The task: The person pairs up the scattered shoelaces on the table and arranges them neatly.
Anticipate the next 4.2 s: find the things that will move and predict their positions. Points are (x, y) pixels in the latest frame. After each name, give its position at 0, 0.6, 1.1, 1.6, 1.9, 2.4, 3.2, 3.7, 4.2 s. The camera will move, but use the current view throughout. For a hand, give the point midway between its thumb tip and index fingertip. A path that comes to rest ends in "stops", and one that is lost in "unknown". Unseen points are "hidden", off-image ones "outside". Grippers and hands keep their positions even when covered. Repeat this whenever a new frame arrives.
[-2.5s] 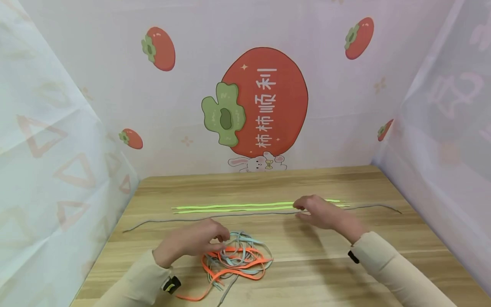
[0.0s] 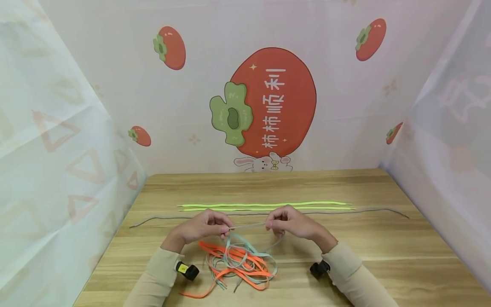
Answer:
gray shoelace: (250, 225) (248, 220) (250, 214) (260, 213) (265, 214) (273, 215) (278, 219) (285, 220) (289, 221)
left hand: (225, 231) (212, 223) (202, 220) (199, 218) (200, 220) (206, 224) (202, 234) (195, 234) (180, 234)
right hand: (265, 229) (277, 221) (292, 217) (313, 211) (328, 211) (358, 209) (391, 201) (403, 199) (412, 204)

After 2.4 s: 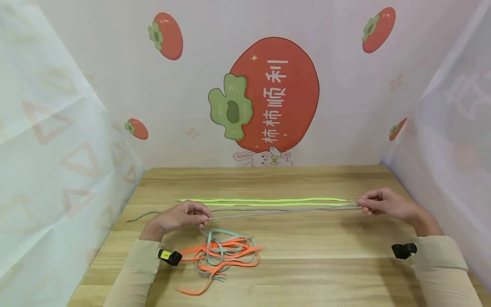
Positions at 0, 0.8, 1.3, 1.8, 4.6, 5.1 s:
gray shoelace: (272, 212) (277, 217) (285, 217) (288, 219) (273, 215) (273, 216)
left hand: (204, 220) (200, 231) (192, 231) (177, 231) (129, 219) (148, 220)
right hand: (359, 207) (393, 199) (405, 198) (414, 202) (411, 206) (383, 200)

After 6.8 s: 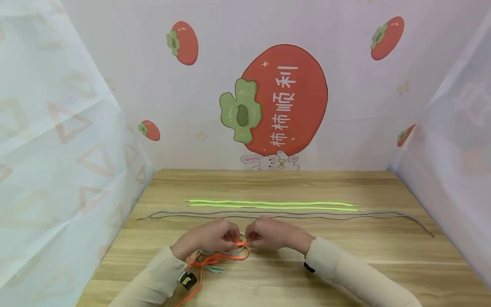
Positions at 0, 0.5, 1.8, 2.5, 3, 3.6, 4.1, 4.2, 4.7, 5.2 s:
orange shoelace: (236, 245) (237, 245) (245, 245) (251, 241) (259, 241) (266, 236) (269, 232) (269, 231) (275, 229) (280, 228)
left hand: (234, 246) (234, 247) (237, 251) (231, 250) (227, 248) (222, 247) (216, 245) (216, 244) (213, 242) (208, 238)
right hand: (244, 245) (240, 248) (254, 247) (275, 242) (296, 244) (317, 234) (333, 228) (336, 226) (351, 223) (365, 222)

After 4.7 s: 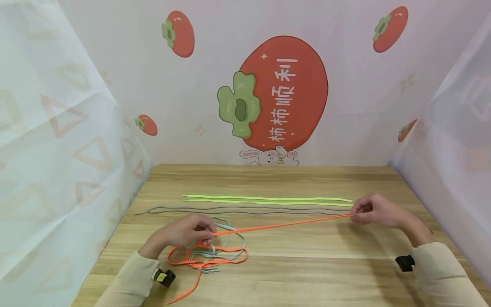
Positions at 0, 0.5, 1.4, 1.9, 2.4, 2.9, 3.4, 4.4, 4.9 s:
orange shoelace: (272, 226) (278, 225) (282, 218) (276, 208) (270, 196) stops
left hand: (210, 238) (206, 235) (184, 225) (178, 211) (176, 198) (177, 194) (181, 194) (179, 199) (197, 220)
right hand: (350, 220) (365, 219) (377, 216) (367, 209) (357, 197) (354, 194) (350, 196) (346, 194) (314, 205)

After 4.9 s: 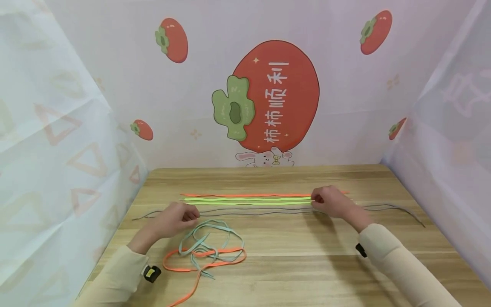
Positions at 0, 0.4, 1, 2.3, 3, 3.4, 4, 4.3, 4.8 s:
orange shoelace: (226, 263) (226, 263) (228, 263) (246, 239) (252, 235) (255, 231) (257, 227) (257, 225) (257, 220)
left hand: (195, 222) (216, 236) (234, 251) (243, 242) (236, 240) (229, 236) (217, 234) (211, 232) (196, 228)
right hand: (309, 204) (279, 221) (250, 245) (248, 242) (261, 236) (272, 233) (288, 227) (295, 224) (305, 219)

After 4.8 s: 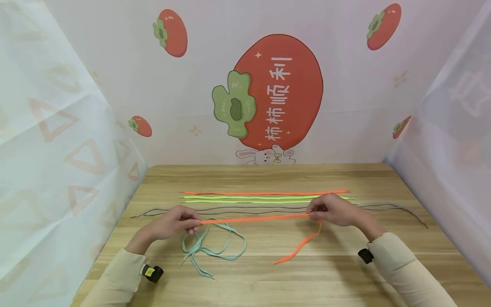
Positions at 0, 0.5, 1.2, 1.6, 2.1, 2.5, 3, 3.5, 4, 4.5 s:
orange shoelace: (257, 219) (257, 216) (258, 209) (260, 205) (262, 197) (262, 191) stops
left hand: (195, 227) (180, 220) (170, 208) (165, 205) (166, 197) (169, 193) (171, 191) (176, 191) (171, 189) (179, 195)
right hand: (307, 219) (317, 218) (334, 214) (345, 210) (351, 199) (348, 191) (345, 190) (341, 190) (343, 187) (336, 184)

